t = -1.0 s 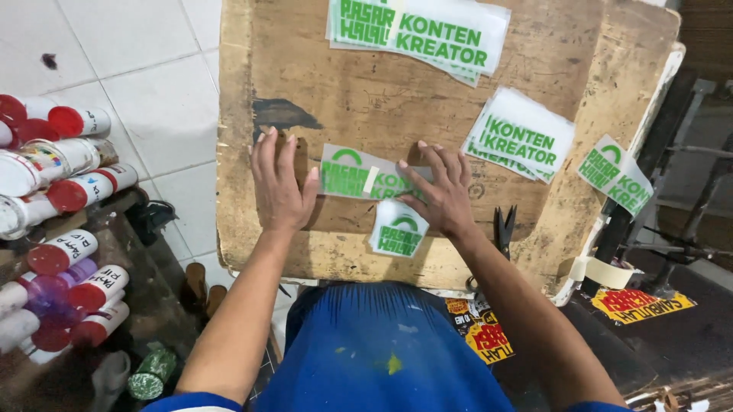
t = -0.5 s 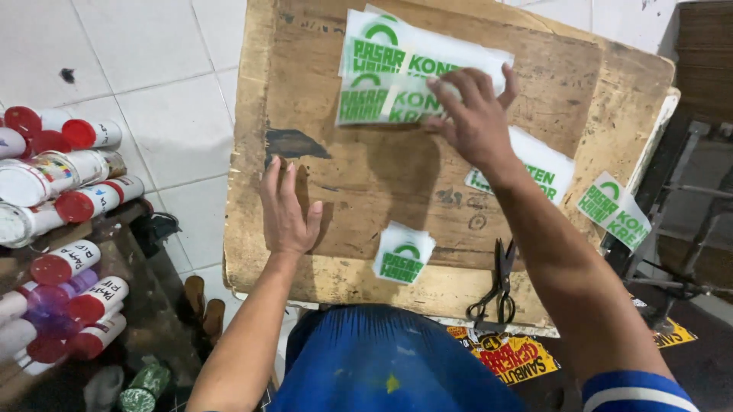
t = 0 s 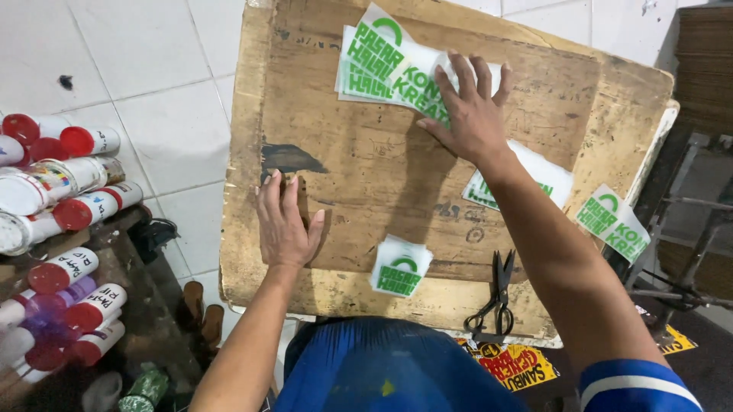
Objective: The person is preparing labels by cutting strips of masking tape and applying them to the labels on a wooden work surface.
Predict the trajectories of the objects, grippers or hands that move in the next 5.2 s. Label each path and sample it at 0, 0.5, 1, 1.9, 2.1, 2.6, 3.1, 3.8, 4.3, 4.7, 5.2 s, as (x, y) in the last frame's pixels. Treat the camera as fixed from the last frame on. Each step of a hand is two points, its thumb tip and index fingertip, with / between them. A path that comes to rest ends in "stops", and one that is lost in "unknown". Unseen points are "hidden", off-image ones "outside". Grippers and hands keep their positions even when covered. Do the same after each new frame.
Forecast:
taped Pasar Halal Konten Kreator label strip: (407, 71) (421, 86) (421, 92) stops
Konten Kreator text label: (535, 176) (535, 176) (535, 176) (552, 217) (517, 253) (416, 216) stops
small Pasar Halal logo label: (400, 270) (400, 270) (400, 270) (408, 269) (403, 271) (342, 206) (346, 199) stops
left hand: (321, 210)/(294, 177) (324, 209)/(298, 180) (374, 266)/(374, 246) (416, 293)/(418, 275) (403, 298)/(405, 275) (341, 219)/(331, 190) (356, 254)/(355, 219) stops
right hand: (418, 125)/(438, 68) (470, 141)/(484, 103) (541, 264)/(559, 247) (573, 242)/(580, 231) (538, 275)/(545, 262) (438, 225)/(455, 206) (390, 262)/(399, 226) stops

